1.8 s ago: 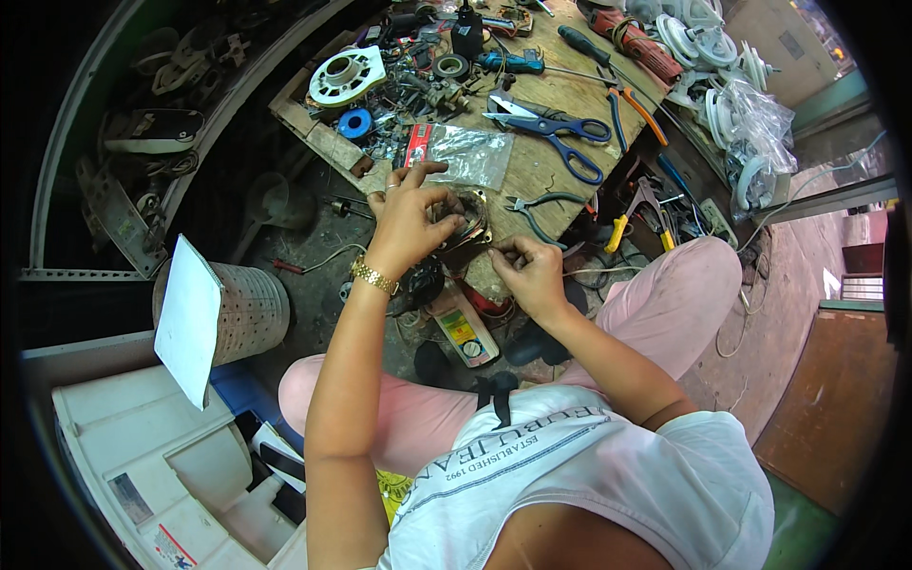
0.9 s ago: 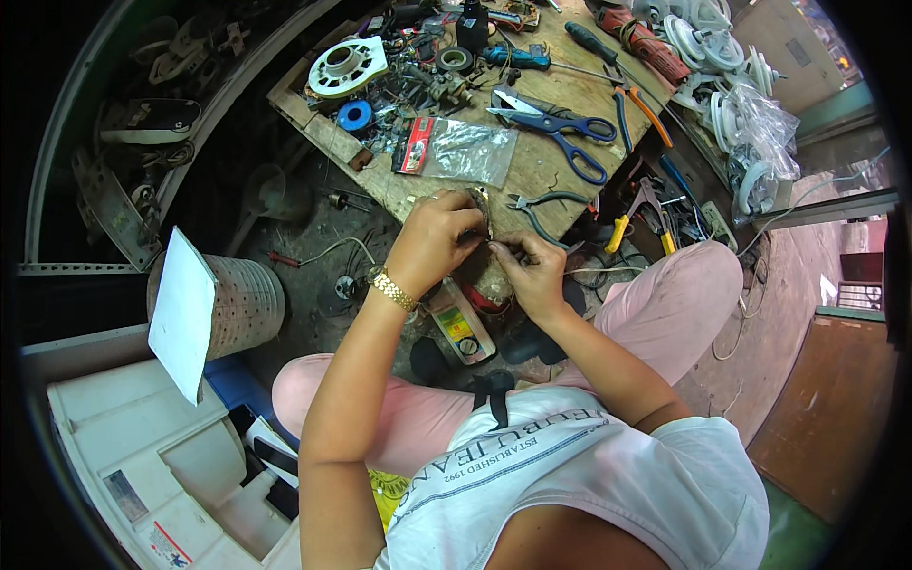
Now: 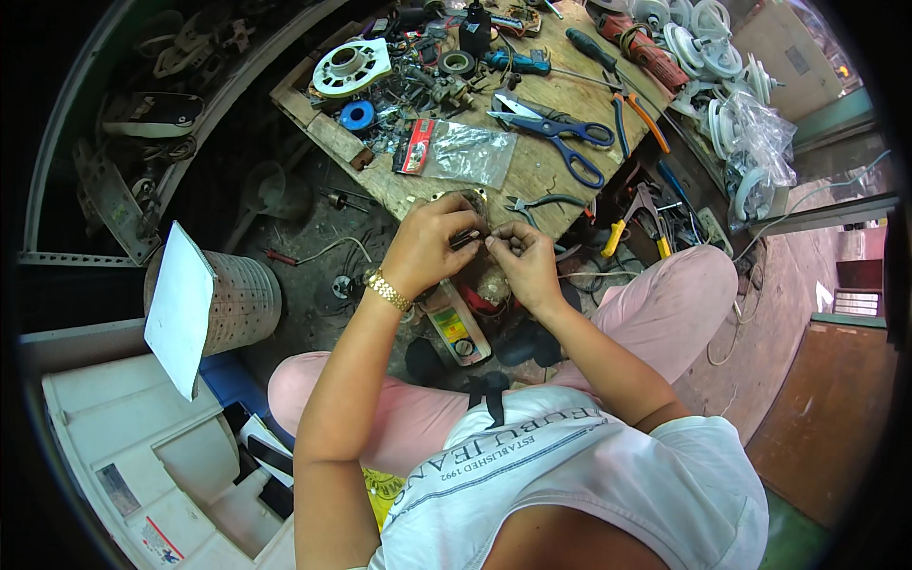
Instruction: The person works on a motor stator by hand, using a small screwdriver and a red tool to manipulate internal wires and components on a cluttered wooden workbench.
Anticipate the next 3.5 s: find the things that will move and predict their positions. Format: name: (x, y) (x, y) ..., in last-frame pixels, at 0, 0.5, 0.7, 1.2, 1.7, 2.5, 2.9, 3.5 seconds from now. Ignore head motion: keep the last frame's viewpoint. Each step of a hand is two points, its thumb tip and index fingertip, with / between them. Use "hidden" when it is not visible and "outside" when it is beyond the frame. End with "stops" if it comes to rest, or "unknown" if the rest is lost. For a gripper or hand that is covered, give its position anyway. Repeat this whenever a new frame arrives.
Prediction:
right hand: (488, 239)/(489, 240) (492, 245)/(493, 249) (494, 246)/(493, 249) (489, 240)/(490, 240) (489, 248)/(490, 249) (488, 239)/(488, 238) (486, 236)/(485, 232) (497, 222)/(501, 238)

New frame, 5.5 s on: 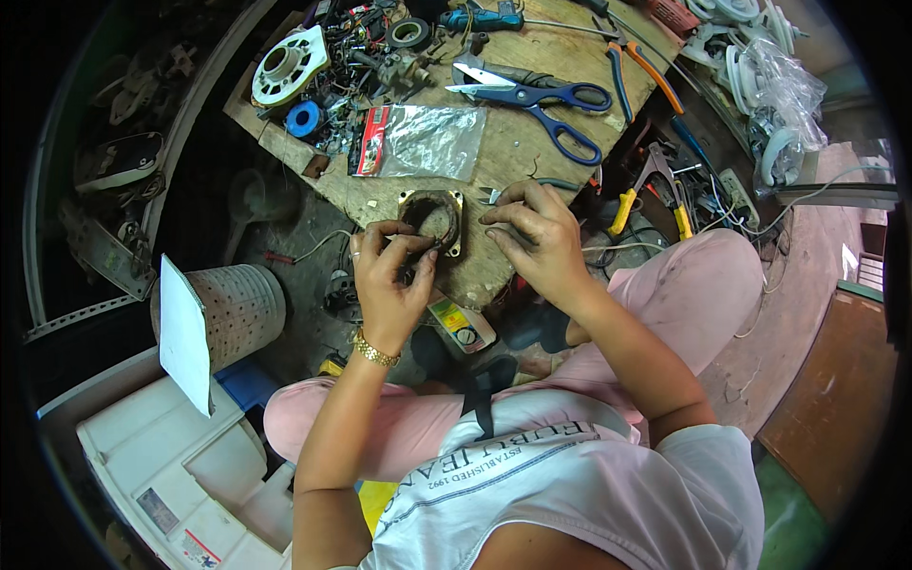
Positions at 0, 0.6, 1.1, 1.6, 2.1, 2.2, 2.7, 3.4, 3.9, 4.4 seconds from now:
red-handled soldering iron: (274, 256) (274, 256) (274, 256) (274, 256) (274, 262) (279, 251) (171, 164) (564, 258) (529, 287) (525, 290)
left hand: (431, 256)/(423, 244) (435, 256)/(424, 243) (439, 251)/(425, 247) (291, 259)/(295, 266) (304, 252)/(304, 265) (300, 255)/(296, 265) (221, 212)/(210, 208) (335, 246)/(345, 237) (329, 207)/(326, 201) (350, 165)/(360, 152)
right hand: (497, 237)/(490, 219) (461, 253)/(450, 234) (448, 238)/(442, 228) (571, 218)/(571, 189) (674, 216)/(680, 192) (667, 211)/(672, 185) (340, 155)/(339, 114) (549, 284)/(537, 248) (531, 317)/(541, 292) (530, 325)/(533, 303)

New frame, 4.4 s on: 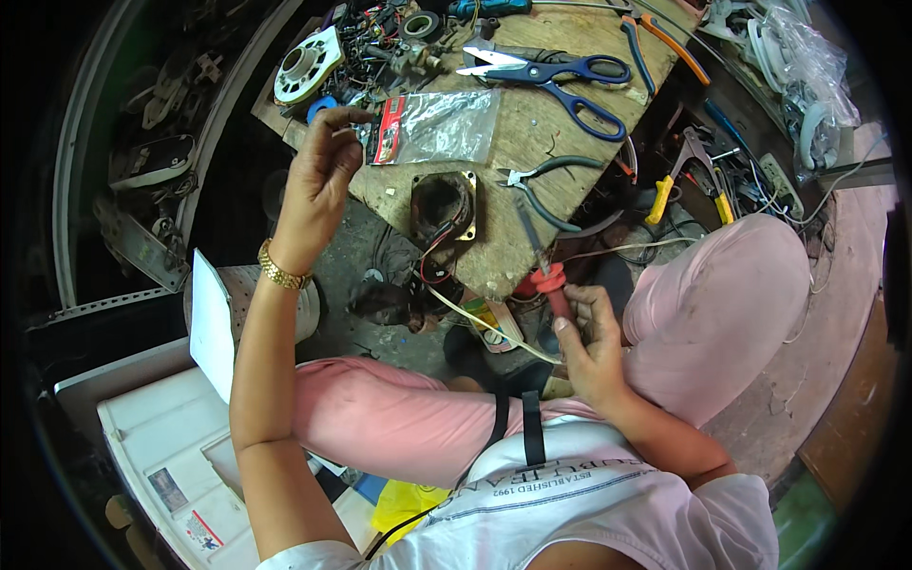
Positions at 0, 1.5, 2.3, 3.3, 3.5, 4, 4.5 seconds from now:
red-handled soldering iron: (549, 279) (528, 290) stops
thin piece of solder wire: (363, 128) (450, 221) stops
left hand: (358, 149)/(368, 136) (433, 218)/(432, 205) (434, 217)/(434, 205) (431, 219)/(436, 207) (432, 219)/(435, 206) (436, 209)/(431, 191) (431, 209)/(427, 194)
right hand: (557, 320)/(561, 296) (547, 334)/(547, 307) stops

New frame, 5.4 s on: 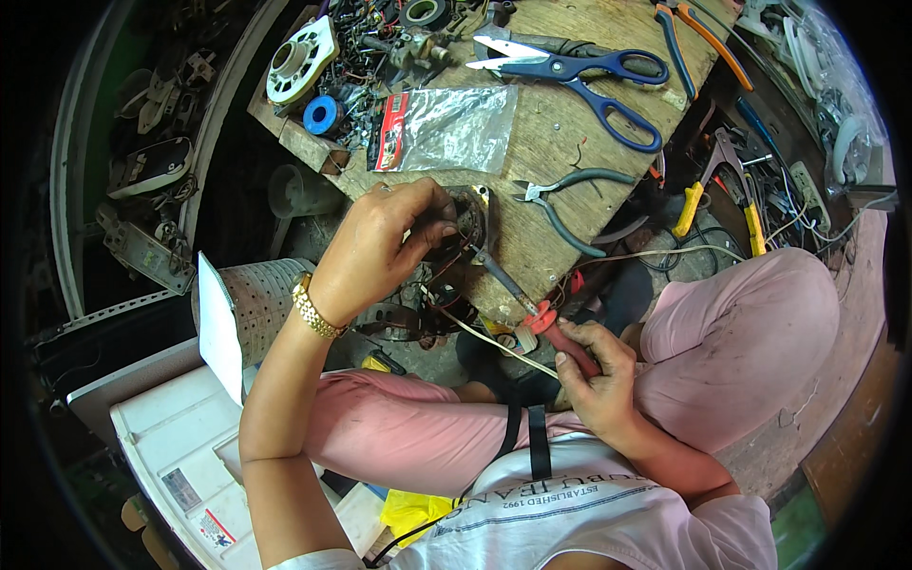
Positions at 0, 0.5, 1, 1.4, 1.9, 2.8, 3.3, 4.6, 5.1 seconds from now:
thin piece of solder wire: (460, 237) (461, 237) (461, 237) (461, 237) (462, 237) (460, 235) (460, 236) (445, 219) (451, 232)
left hand: (442, 228)/(439, 217) (444, 229)/(441, 217) (444, 230)/(440, 218) (443, 230)/(441, 218) (443, 231)/(441, 217) (445, 230)/(439, 216) (443, 230)/(439, 216) (430, 215)/(424, 205) (444, 237)/(433, 217)

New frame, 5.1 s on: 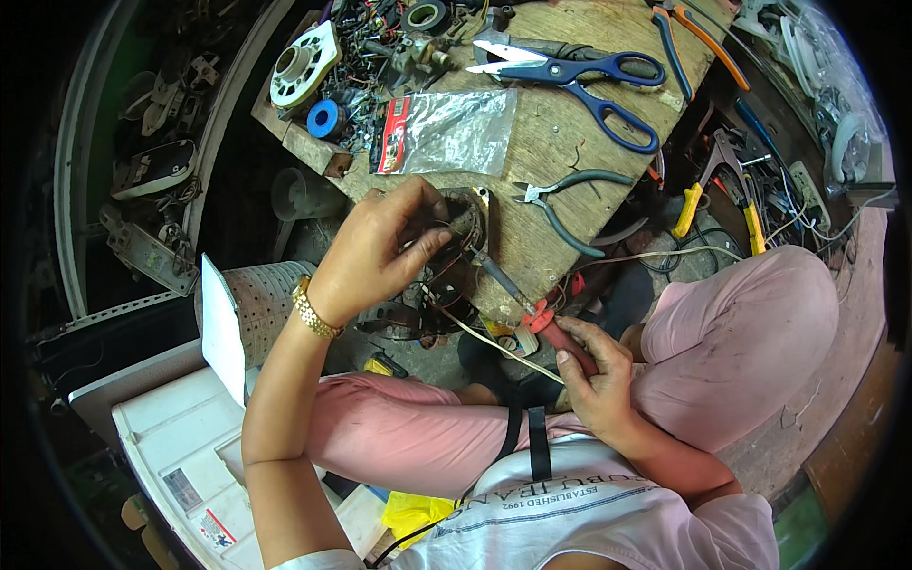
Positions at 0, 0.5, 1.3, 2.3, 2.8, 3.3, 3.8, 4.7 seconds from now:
left hand: (445, 238)/(434, 218) (448, 264)/(442, 244) stops

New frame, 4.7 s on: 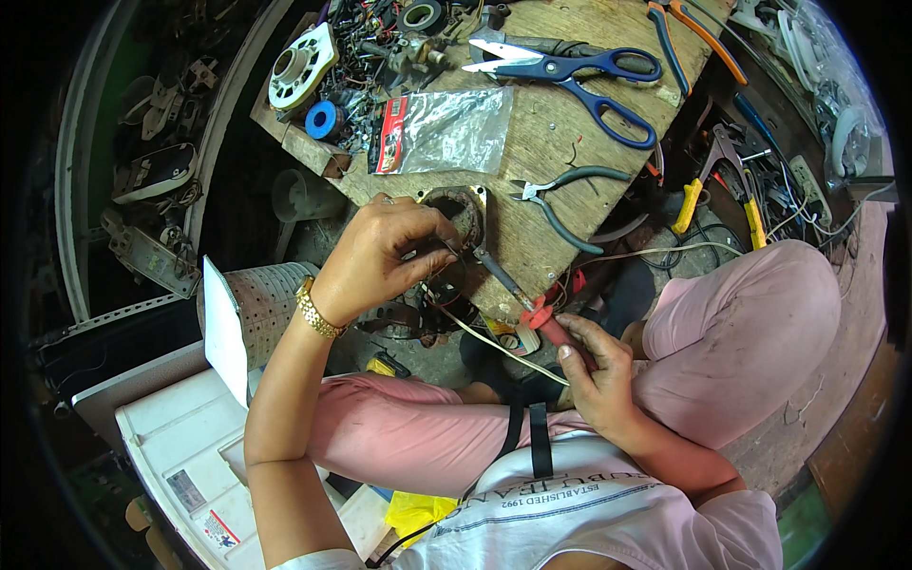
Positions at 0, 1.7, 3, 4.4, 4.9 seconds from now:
red-handled soldering iron: (537, 313) (539, 315) (573, 296) (569, 279) (569, 279)
right hand: (559, 348)/(558, 321) (560, 349)/(562, 319) (596, 324)/(598, 298) (597, 305)/(596, 278) (597, 303)/(596, 279)

